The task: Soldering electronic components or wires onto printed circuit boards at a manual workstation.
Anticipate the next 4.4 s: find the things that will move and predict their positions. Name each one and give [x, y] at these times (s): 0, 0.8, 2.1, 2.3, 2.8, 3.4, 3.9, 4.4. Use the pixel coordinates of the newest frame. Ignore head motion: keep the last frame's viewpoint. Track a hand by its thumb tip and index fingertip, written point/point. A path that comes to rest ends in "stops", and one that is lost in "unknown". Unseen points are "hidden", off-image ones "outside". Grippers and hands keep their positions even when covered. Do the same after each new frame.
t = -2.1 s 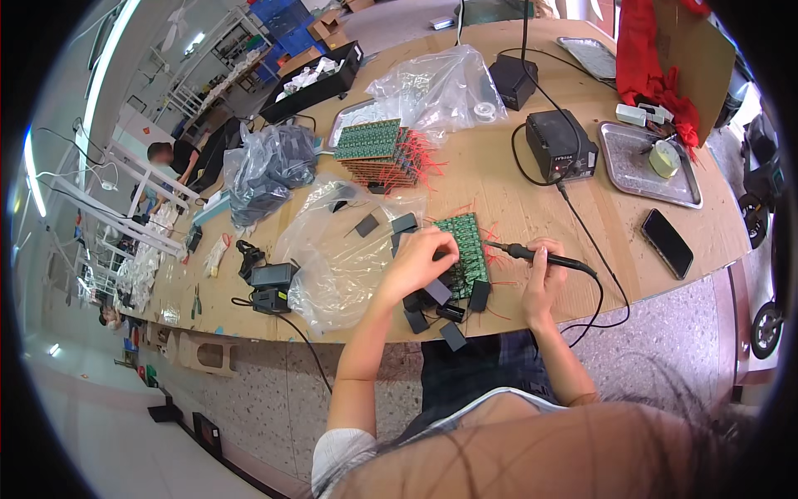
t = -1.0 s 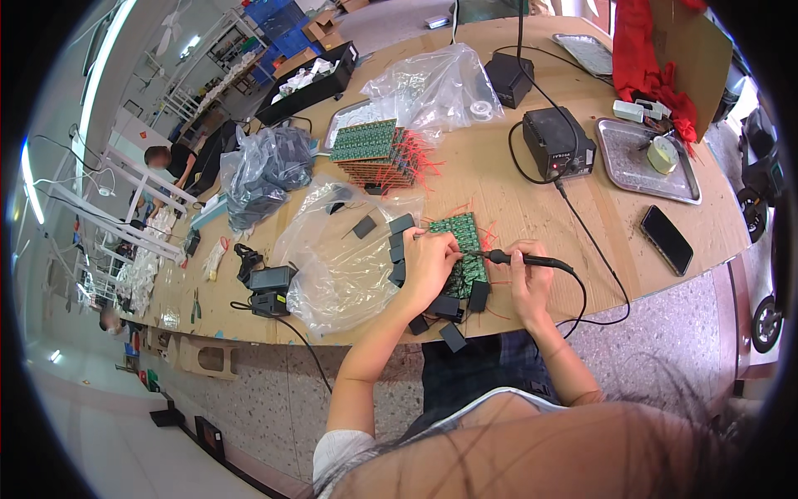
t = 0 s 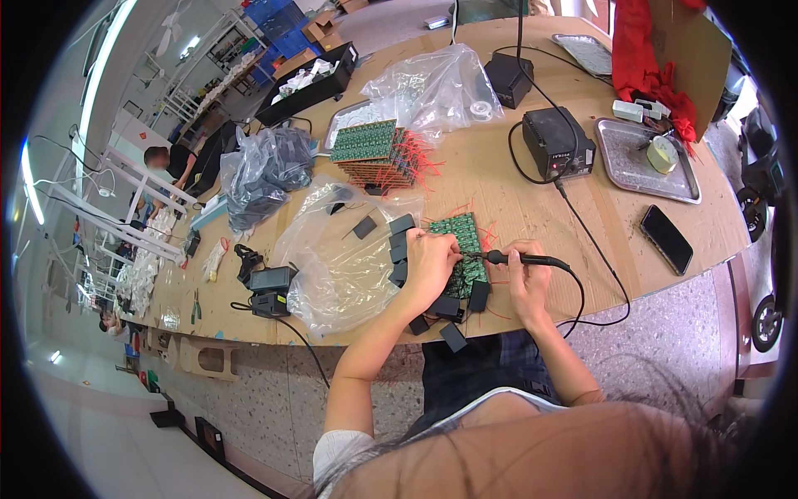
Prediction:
black soldering iron: [514, 258] [550, 252] stops
left hand: [459, 254]/[453, 254] [459, 254]/[454, 255] [416, 283]/[416, 274] [423, 281]/[421, 274] [432, 257]/[427, 254] [461, 255]/[460, 237] [436, 276]/[439, 264] [452, 264]/[449, 260]
right hand: [512, 251]/[509, 254] [555, 245]/[546, 246] unknown

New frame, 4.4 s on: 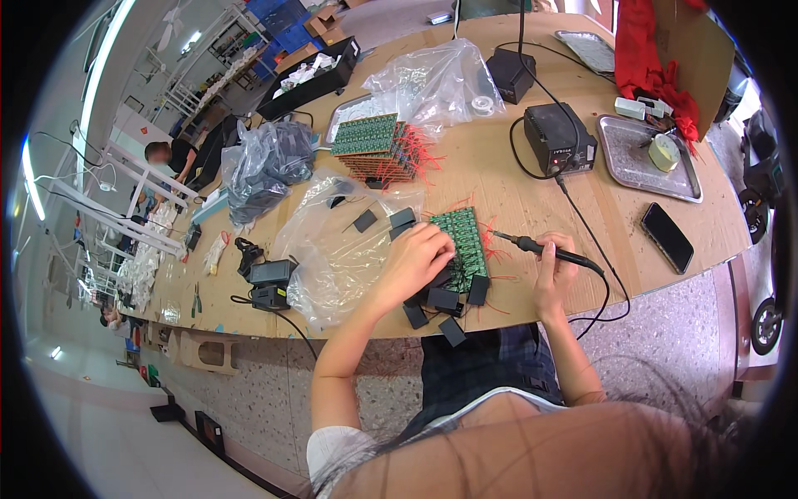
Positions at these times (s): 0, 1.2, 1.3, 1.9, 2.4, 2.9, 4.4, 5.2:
black soldering iron: [546, 249] [530, 253] [530, 253] [529, 253] [540, 254] [540, 254] [546, 252] [515, 249]
black rectangular capacitor: [441, 277] hidden hidden hidden hidden hidden [429, 261] hidden
black rectangular capacitor: [364, 221] [364, 221] [364, 221] [364, 221] [364, 221] [364, 221] hidden [434, 279]
right hand: [549, 243]/[542, 243] [530, 245]/[525, 248] [530, 245]/[525, 248] [529, 245]/[524, 248] [540, 247]/[534, 246] [540, 246]/[534, 246] [547, 245]/[539, 244] [512, 242]/[509, 243]

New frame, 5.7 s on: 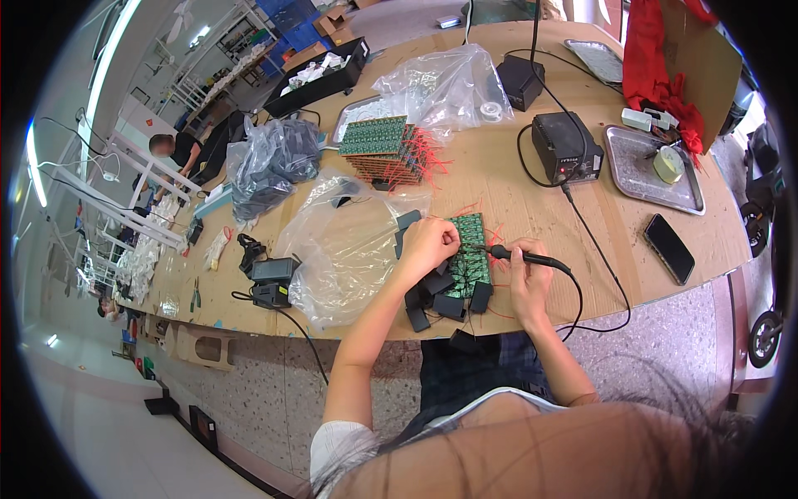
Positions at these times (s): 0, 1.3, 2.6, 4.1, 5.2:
black soldering iron: [517, 254] [547, 259] [547, 260] [529, 257] [529, 258]
black rectangular capacitor: [438, 281] [437, 280] [426, 261] [439, 283] [439, 284]
left hand: [453, 245]/[452, 241] [454, 245]/[450, 242] [427, 259]/[434, 252] [468, 243]/[464, 241] [469, 244]/[465, 242]
right hand: [517, 249]/[512, 250] [548, 252]/[543, 250] [547, 253]/[542, 250] [527, 252]/[524, 251] [527, 253]/[524, 251]

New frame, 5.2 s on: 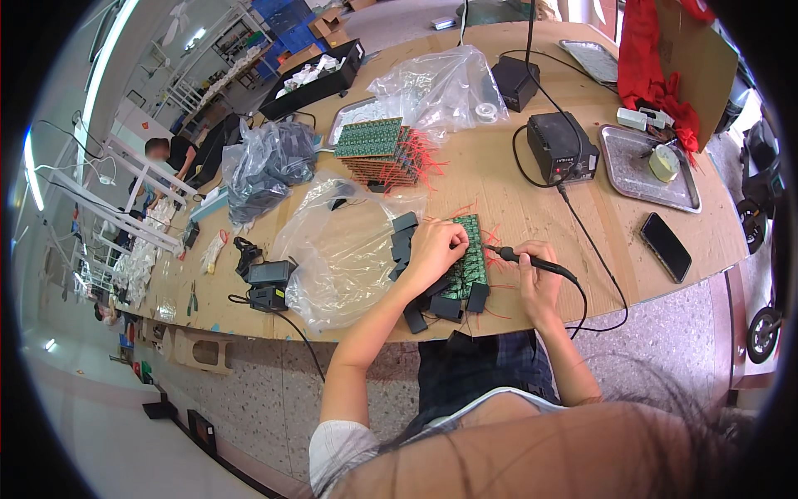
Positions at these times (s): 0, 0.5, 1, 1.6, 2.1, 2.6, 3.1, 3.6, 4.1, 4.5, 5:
black soldering iron: [525, 258] [541, 260] [539, 260] [541, 258] [542, 258] [516, 247] [508, 250] [508, 249] [532, 247] stops
black rectangular capacitor: [435, 286] hidden hidden [428, 265] [428, 265] hidden hidden hidden hidden hidden hidden
black rectangular capacitor: [339, 203] [339, 203] [339, 203] [343, 198] [378, 221] [440, 264] stops
left hand: [465, 245]/[461, 243] [466, 245]/[462, 243] [465, 246]/[460, 244] [349, 202]/[347, 199] [388, 215]/[385, 210] [447, 240]/[445, 235] stops
right hand: [523, 253]/[520, 252] [540, 255]/[535, 252] [540, 254]/[534, 250] [541, 253]/[536, 249] [544, 252]/[538, 248] [513, 243]/[510, 242] [505, 243]/[502, 243] [505, 244]/[501, 244] [530, 244]/[526, 241] stops

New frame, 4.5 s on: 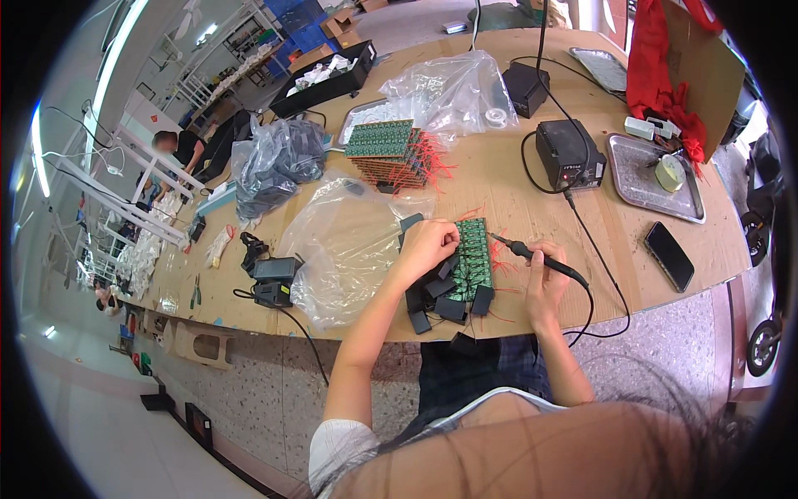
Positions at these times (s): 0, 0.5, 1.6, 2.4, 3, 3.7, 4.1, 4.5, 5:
black soldering iron: [537, 257] [538, 258] [538, 256] [527, 256] [534, 256] [562, 254] [565, 255] [555, 252] [563, 253]
black rectangular capacitor: [446, 266] [447, 266] hidden hidden hidden hidden hidden [437, 238] [437, 238]
black rectangular capacitor: [354, 191] [354, 191] [354, 191] [354, 191] [354, 191] [354, 191] [354, 191] [340, 195] [370, 253]
left hand: [454, 244]/[453, 240] [454, 244]/[453, 240] [463, 232]/[463, 228] [473, 237]/[471, 239] [472, 239]/[472, 238] [473, 238]/[473, 239] [445, 226]/[440, 225] [344, 196]/[324, 187] [379, 260]/[366, 243]
right hand: [535, 253]/[531, 249] [536, 253]/[531, 249] [535, 252]/[532, 250] [526, 250]/[523, 249] [533, 251]/[528, 249] [561, 250]/[558, 245] [567, 250]/[562, 246] [553, 246]/[550, 242] [564, 248]/[558, 245]

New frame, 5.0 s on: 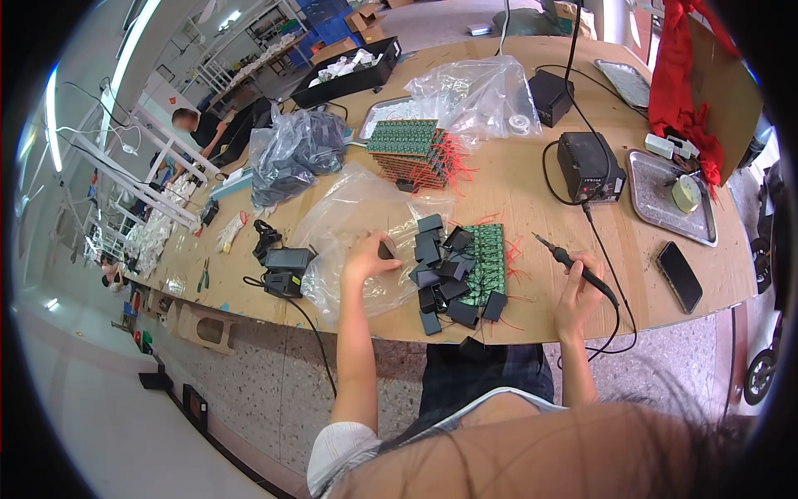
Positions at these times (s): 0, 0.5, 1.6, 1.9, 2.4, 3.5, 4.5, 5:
black soldering iron: [577, 266] [574, 266] [531, 251] [528, 252] [526, 251] [560, 247] [569, 252] hidden
black rectangular capacitor: [385, 251] hidden [446, 249] [446, 250] [446, 250] [446, 251] [447, 245] [439, 226]
left hand: [393, 258]/[381, 240] [405, 222]/[399, 221] [472, 233]/[470, 229] [473, 234]/[471, 230] [473, 235]/[472, 231] [473, 235]/[473, 231] [472, 229]/[470, 226] [443, 232]/[449, 223]
right hand: [578, 261]/[573, 258] [576, 259]/[570, 255] [530, 247]/[528, 244] [526, 246]/[524, 245] [524, 247]/[523, 244] [559, 240]/[555, 238] [570, 246]/[565, 243] unknown

